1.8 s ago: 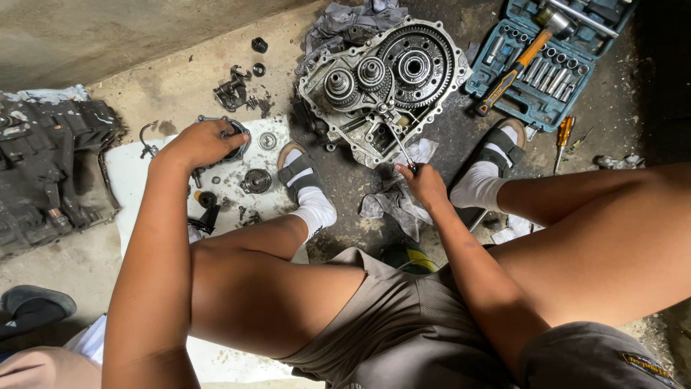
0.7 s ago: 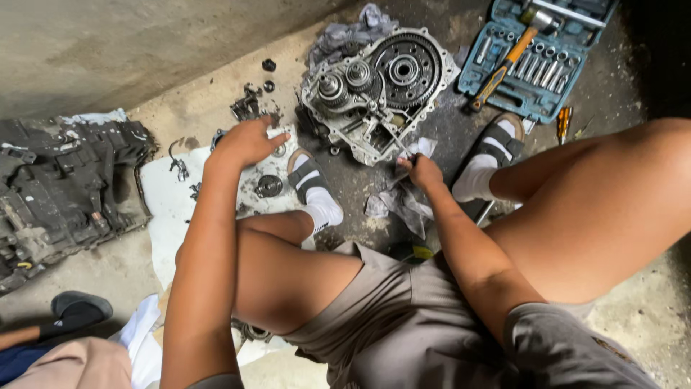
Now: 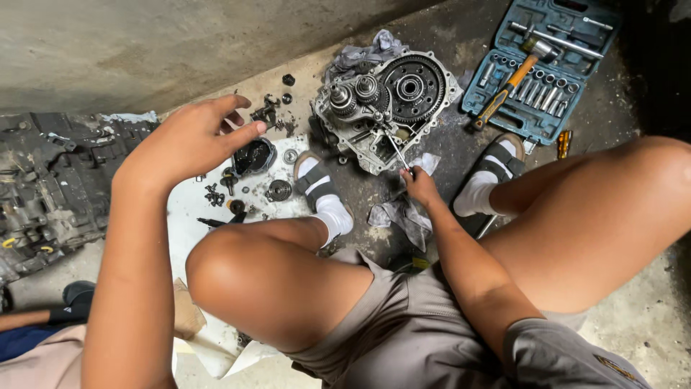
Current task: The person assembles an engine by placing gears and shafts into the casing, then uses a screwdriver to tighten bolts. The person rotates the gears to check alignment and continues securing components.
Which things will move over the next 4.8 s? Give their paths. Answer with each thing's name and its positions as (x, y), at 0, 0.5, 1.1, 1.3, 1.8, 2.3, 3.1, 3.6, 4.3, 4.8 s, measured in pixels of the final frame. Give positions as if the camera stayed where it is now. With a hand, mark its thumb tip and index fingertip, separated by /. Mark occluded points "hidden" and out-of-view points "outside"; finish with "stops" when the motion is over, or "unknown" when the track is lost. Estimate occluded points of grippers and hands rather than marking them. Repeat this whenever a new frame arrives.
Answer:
black-handled screwdriver: (404, 162) (405, 167) (398, 177) (400, 175) (405, 170) stops
gear shaft cluster: (354, 94) (354, 94) (369, 109) stops
left hand: (260, 131)/(242, 110) (363, 98)/(353, 62) (356, 129)/(367, 101) (355, 128)/(366, 99) (350, 125)/(362, 99) (348, 122)/(363, 94) (346, 124)/(364, 95) (362, 124)/(371, 90) (372, 104)/(366, 98) (369, 105)/(364, 98)
right hand: (392, 161)/(405, 166) (399, 172)/(408, 177) (392, 188)/(402, 198) (394, 185)/(404, 195) (395, 180)/(405, 190) (396, 178)/(404, 186) (393, 180)/(401, 188) (398, 177)/(409, 184) stops

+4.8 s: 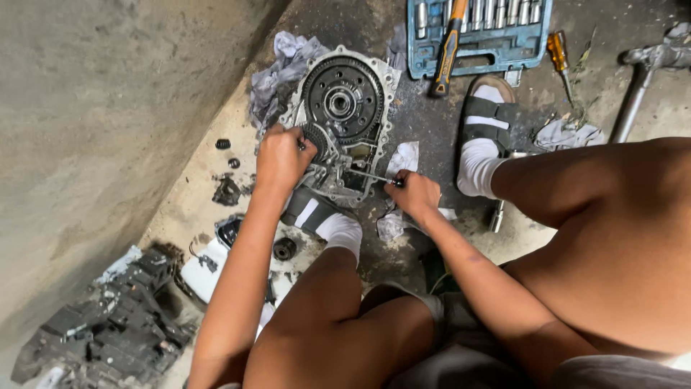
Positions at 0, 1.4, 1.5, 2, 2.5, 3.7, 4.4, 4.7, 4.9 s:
black-handled screwdriver: (385, 179) (372, 191) (371, 191) (380, 188) (406, 181) (435, 155) stops
left hand: (307, 142)/(298, 136) (304, 142)/(292, 136) (303, 141)/(292, 137) (303, 141)/(293, 135) (300, 143)/(290, 138) (310, 143)/(303, 139) (315, 156)/(302, 142) (315, 164)/(303, 140) (313, 168)/(301, 141)
right hand: (384, 188)/(395, 179) (364, 196)/(376, 201) (364, 197)/(373, 203) (373, 188)/(382, 191) (400, 182)/(409, 184) (319, 127)/(322, 120) (314, 134)/(318, 130) (322, 135)/(322, 133) (324, 134)/(323, 133)

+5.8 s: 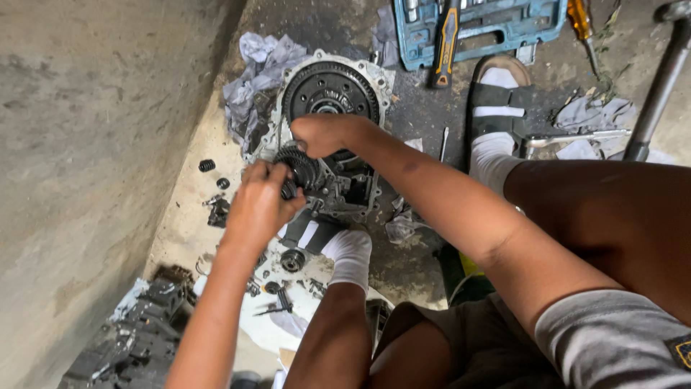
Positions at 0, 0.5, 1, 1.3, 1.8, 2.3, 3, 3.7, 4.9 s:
left hand: (300, 200)/(287, 175) (299, 199)/(285, 177) (298, 199)/(287, 177) (299, 200)/(291, 173) (296, 203)/(289, 178) (300, 195)/(295, 174) (305, 191)/(281, 160) (315, 191)/(289, 158) (313, 195)/(288, 158)
right hand: (304, 150)/(309, 147) (304, 152)/(306, 147) (303, 156)/(297, 149) (307, 157)/(305, 149) (306, 156)/(301, 147) (309, 153)/(309, 147) (337, 110)/(322, 79) (366, 126)/(324, 101) (365, 132)/(319, 110)

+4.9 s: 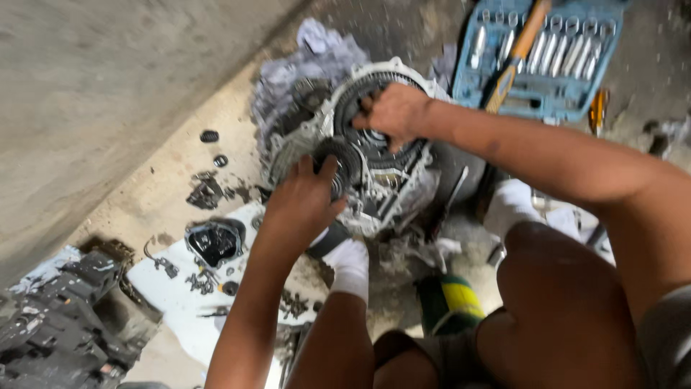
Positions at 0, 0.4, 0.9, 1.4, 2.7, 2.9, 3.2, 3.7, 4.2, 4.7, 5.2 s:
black-handled screwdriver: (448, 205) (448, 205) (448, 205) (450, 199) (434, 177) (438, 176) (438, 178) (453, 172) (433, 109) (432, 183) (436, 180)
left hand: (346, 202)/(332, 159) (340, 206)/(332, 163) (344, 199)/(334, 155) (341, 195)/(333, 150) (339, 194)/(333, 148) (339, 194)/(332, 148) (339, 193)/(332, 148) (345, 194)/(340, 153) (342, 193)/(334, 153) (342, 183)/(329, 150) (338, 179)/(324, 146)
right hand: (398, 155)/(357, 121) (396, 154)/(359, 118) (451, 214)/(463, 206) (430, 210)/(449, 210) (441, 199)/(436, 186) (444, 199)/(439, 185) (445, 199)/(440, 185) (448, 175)/(447, 171) (431, 121)/(438, 115) (436, 195)/(431, 189) (438, 188)/(430, 189)

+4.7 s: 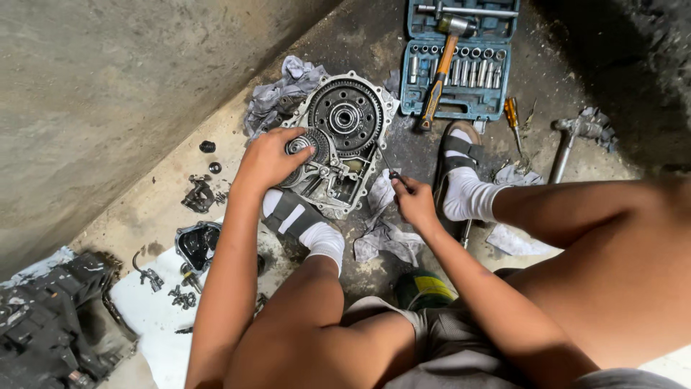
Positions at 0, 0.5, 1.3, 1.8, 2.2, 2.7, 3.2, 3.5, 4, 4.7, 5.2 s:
black-handled screwdriver: (391, 173) (394, 167) (402, 171) (392, 186) (385, 177) (382, 179) (383, 185) (380, 179) (415, 198) (401, 202) (392, 185)
right hand: (394, 179)/(391, 178) (393, 170)/(388, 174) (393, 165)/(395, 167) (386, 194)/(396, 188) (380, 191)/(390, 189) (380, 186)/(392, 188) (380, 191)/(392, 192) (377, 189)/(389, 189) (401, 207)/(422, 200) (390, 216)/(404, 215) (383, 187)/(393, 195)

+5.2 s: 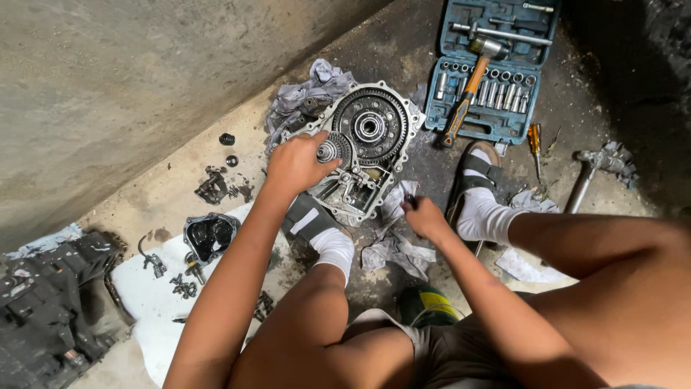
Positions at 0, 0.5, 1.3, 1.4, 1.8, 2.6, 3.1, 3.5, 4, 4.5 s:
black-handled screwdriver: (409, 199) (401, 194) (394, 204) (401, 218) (425, 204) (425, 190) stops
gear shaft cluster: (328, 150) (326, 153) (344, 168) (344, 168) (344, 168) (329, 158) (323, 164) stops
left hand: (338, 165)/(325, 134) (338, 168)/(321, 133) (387, 117)/(393, 117) (385, 118)/(391, 117) (381, 114)/(393, 115) (345, 180)/(326, 153) (329, 182)/(322, 157) stops
right hand: (400, 200)/(409, 208) (395, 198)/(406, 204) (391, 210)/(399, 216) (396, 213)/(403, 220) (418, 204)/(431, 212) (382, 125)/(391, 129) (380, 120)/(391, 125) (377, 121)/(390, 127) (375, 124)/(386, 127) (370, 126)/(384, 132)

